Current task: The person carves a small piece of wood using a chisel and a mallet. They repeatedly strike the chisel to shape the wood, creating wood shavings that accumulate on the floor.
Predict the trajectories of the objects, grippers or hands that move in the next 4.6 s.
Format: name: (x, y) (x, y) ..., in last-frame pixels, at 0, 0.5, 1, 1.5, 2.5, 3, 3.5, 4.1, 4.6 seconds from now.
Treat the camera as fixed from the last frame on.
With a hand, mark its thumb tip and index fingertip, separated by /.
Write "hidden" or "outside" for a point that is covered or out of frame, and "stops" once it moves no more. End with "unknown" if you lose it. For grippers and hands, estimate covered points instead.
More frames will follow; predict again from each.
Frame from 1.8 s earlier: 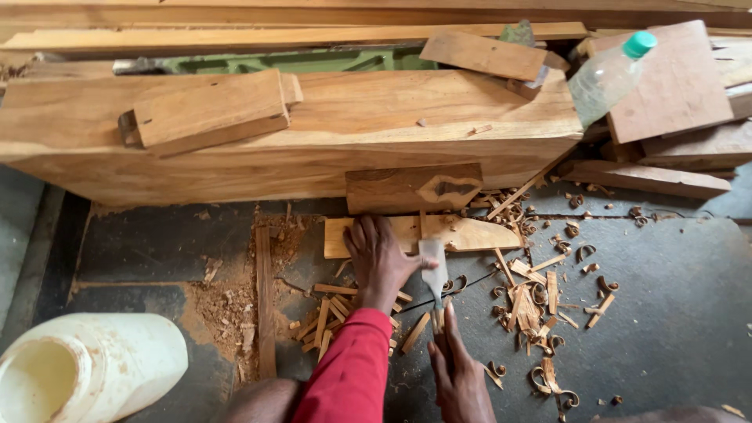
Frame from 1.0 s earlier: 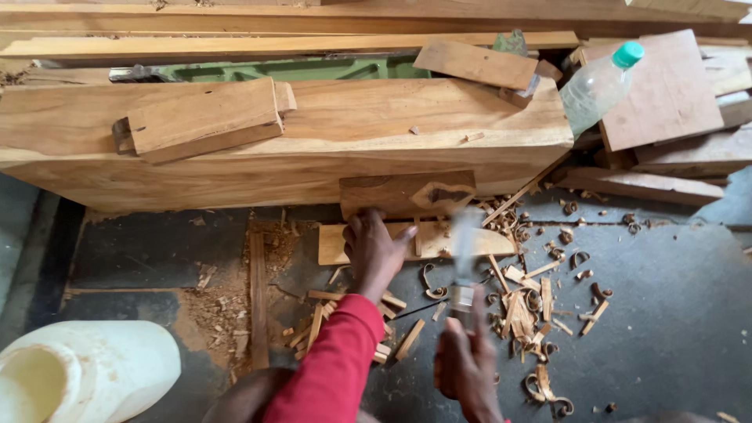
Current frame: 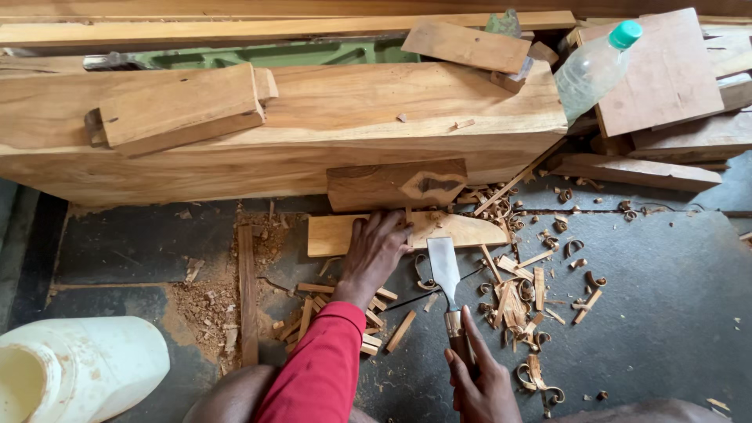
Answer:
wide flat chisel with wooden handle: (451, 303) (442, 304) (436, 306) (445, 307) (436, 307) (437, 308) (432, 301) (426, 262) (474, 295)
left hand: (406, 249)/(412, 228) (409, 253)/(410, 226) (391, 261)/(410, 225) (421, 232)/(412, 225) (421, 231)/(396, 221) (428, 263)/(379, 206) (429, 259)/(361, 205) (425, 211)/(352, 191) (415, 224)/(390, 216)
right hand: (446, 352)/(466, 308) (439, 354)/(457, 308) (431, 353)/(449, 309) (442, 355)/(461, 312) (432, 352)/(453, 310) (434, 351)/(451, 305) (423, 341)/(448, 296) (423, 292)/(444, 250) (467, 337)/(489, 296)

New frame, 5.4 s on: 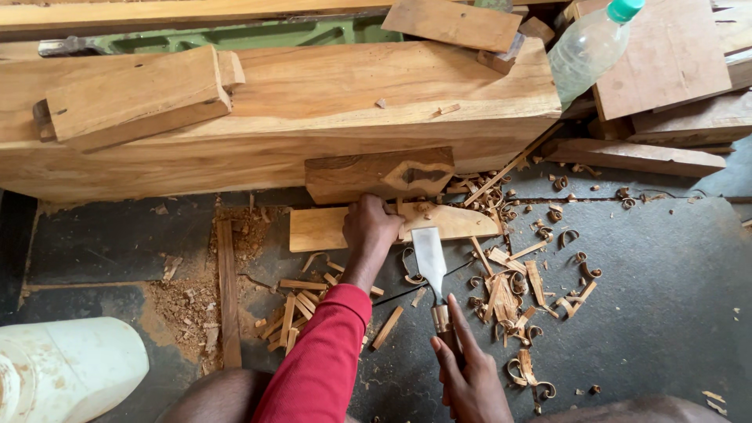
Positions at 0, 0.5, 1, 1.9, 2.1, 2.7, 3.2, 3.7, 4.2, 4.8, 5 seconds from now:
wide flat chisel with wooden handle: (438, 297) (428, 298) (428, 302) (410, 255) (411, 253) (440, 294) (432, 300) (431, 296) (418, 253) (471, 280) (482, 287)
small thin wooden peg: (399, 216) (404, 214) (408, 218) hidden hidden (407, 214) (403, 216) (405, 215) (418, 210) (434, 204) (439, 202)
left hand: (403, 217)/(389, 218) (401, 212)/(396, 220) (417, 254)/(372, 215) (412, 214)/(374, 209) (403, 209)/(373, 202) (378, 243)/(403, 213) (401, 246)/(400, 215) (424, 253)/(349, 198) (418, 214)/(336, 195) (401, 213)/(361, 205) (434, 211)/(422, 200)
right hand: (432, 342)/(453, 297) (422, 341)/(444, 296) (421, 343)/(446, 303) (407, 293)/(426, 255) (406, 289)/(427, 251) (433, 337)/(455, 292) (427, 344)/(446, 299) (428, 337)/(443, 291) (412, 289)/(431, 250) (463, 319)/(489, 282) (470, 323)/(496, 290)

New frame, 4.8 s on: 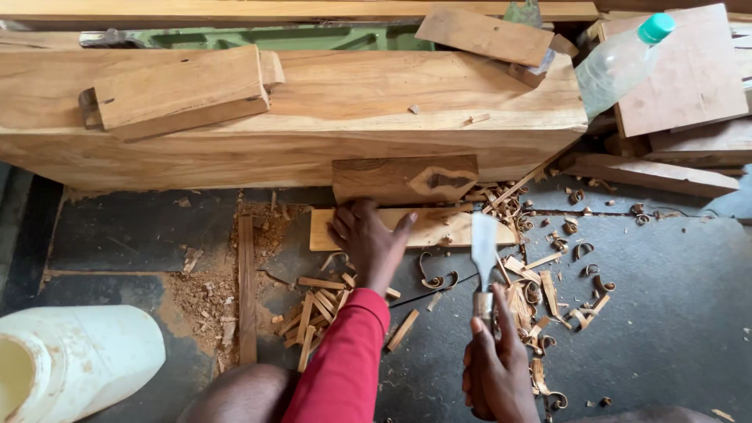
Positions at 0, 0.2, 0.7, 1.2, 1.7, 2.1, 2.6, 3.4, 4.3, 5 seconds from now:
wide flat chisel with wooden handle: (483, 284) (494, 291) (501, 288) (496, 286) (487, 286) (483, 289) (478, 289) (446, 302) (441, 306) (439, 297)
small thin wooden peg: (446, 209) (451, 207) (441, 222) (450, 245) (456, 236) (434, 220) (402, 224) (409, 220) (415, 219) (416, 214)
left hand: (413, 217)/(374, 208) (447, 215)/(434, 205) (436, 231)/(433, 213) (454, 249)/(457, 241) (451, 235)/(458, 236) (428, 218)/(444, 216) (410, 238)/(411, 241) (416, 216)/(407, 220) (419, 218)/(411, 219) (437, 261)/(362, 205)
right hand: (476, 322)/(500, 286) (483, 326)/(507, 294) (489, 322)/(513, 291) (485, 321)/(509, 290) (477, 323)/(500, 291) (474, 326)/(496, 292) (468, 326)/(492, 294) (441, 345)/(459, 301) (439, 348)/(454, 302) (434, 332)/(450, 288)

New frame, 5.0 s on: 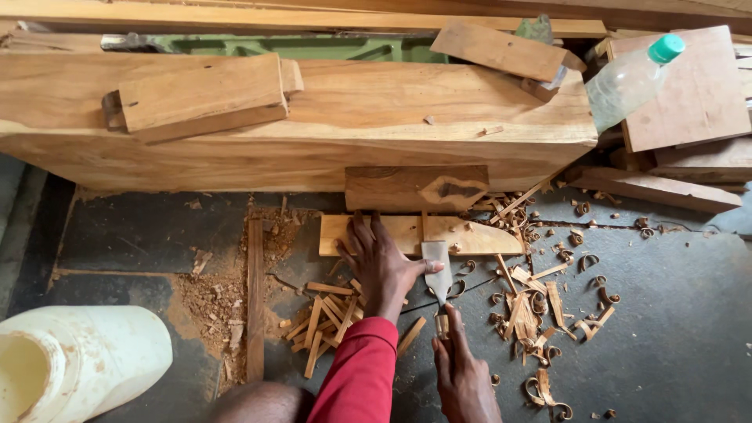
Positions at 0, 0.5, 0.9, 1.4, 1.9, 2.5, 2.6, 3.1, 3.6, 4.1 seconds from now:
wide flat chisel with wooden handle: (442, 305) (437, 273) (435, 266) (462, 304) (443, 305) (440, 291) (440, 286) (428, 262) (491, 308) (457, 307)
left hand: (441, 269)/(368, 211) (440, 228)/(370, 192) (433, 217)/(375, 197) (431, 224)/(367, 200) (445, 250)/(377, 199) (443, 246)/(376, 199) (444, 240)/(381, 196) (437, 209)/(364, 179) (430, 229)/(416, 220) (430, 229)/(421, 232)
right hand: (437, 341)/(453, 297) (429, 302)/(448, 271) (429, 301)/(443, 267) (451, 341)/(473, 299) (439, 338)/(456, 293) (432, 323)/(451, 290) (430, 315)/(449, 277) (417, 289)/(442, 248) (482, 341)/(501, 310) (451, 346)/(467, 303)

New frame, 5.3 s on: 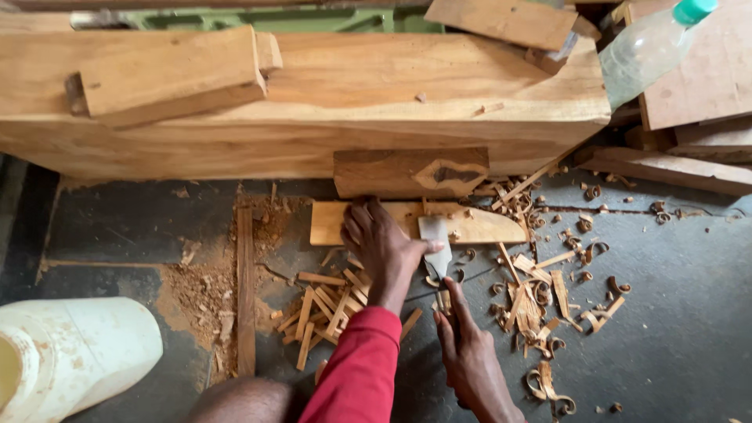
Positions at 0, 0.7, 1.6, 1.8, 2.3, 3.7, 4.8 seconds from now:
wide flat chisel with wooden handle: (442, 283) (488, 286) (446, 307) (446, 304) (445, 298) (468, 305) (451, 307)
left hand: (438, 246)/(365, 196) (404, 220)/(391, 223) (428, 222)/(420, 221) (429, 222)/(421, 222) (441, 260)/(381, 202) (428, 218)/(420, 216) (432, 220)/(413, 221)
right hand: (436, 314)/(450, 268) (476, 316)/(501, 282) (439, 344)/(459, 302) (439, 339)/(456, 297) (436, 332)/(455, 290) (465, 344)/(481, 308) (448, 342)/(462, 301)

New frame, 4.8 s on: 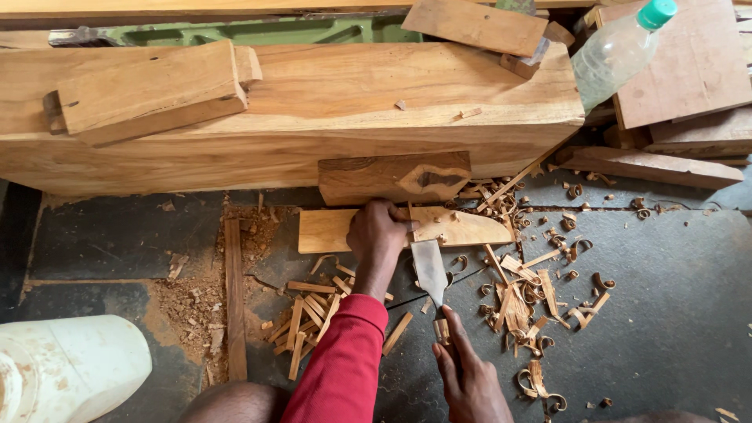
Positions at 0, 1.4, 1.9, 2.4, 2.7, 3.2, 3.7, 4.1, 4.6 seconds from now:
wide flat chisel with wooden handle: (439, 309) (487, 300) (457, 304) (423, 308) (425, 307) (425, 293) (429, 263) (459, 308) (444, 306)
small thin wooden peg: (411, 221) (408, 223) (393, 223) (401, 220) (403, 218) (410, 220) (410, 220) (389, 213) (399, 219)
left hand: (418, 224)/(399, 225) (381, 225)/(407, 208) (402, 227)/(395, 228) (409, 216)/(392, 216) (412, 216)/(393, 218) (426, 255)/(352, 200) (410, 221)/(358, 204) (396, 218)/(379, 211) (403, 222)/(398, 224)
right hand: (438, 345)/(451, 303) (480, 328)/(488, 302) (450, 342)/(473, 300) (420, 349)/(436, 308) (422, 343)/(437, 308) (419, 325)/(436, 285) (425, 291)/(441, 258) (453, 338)/(468, 304) (439, 340)/(452, 302)

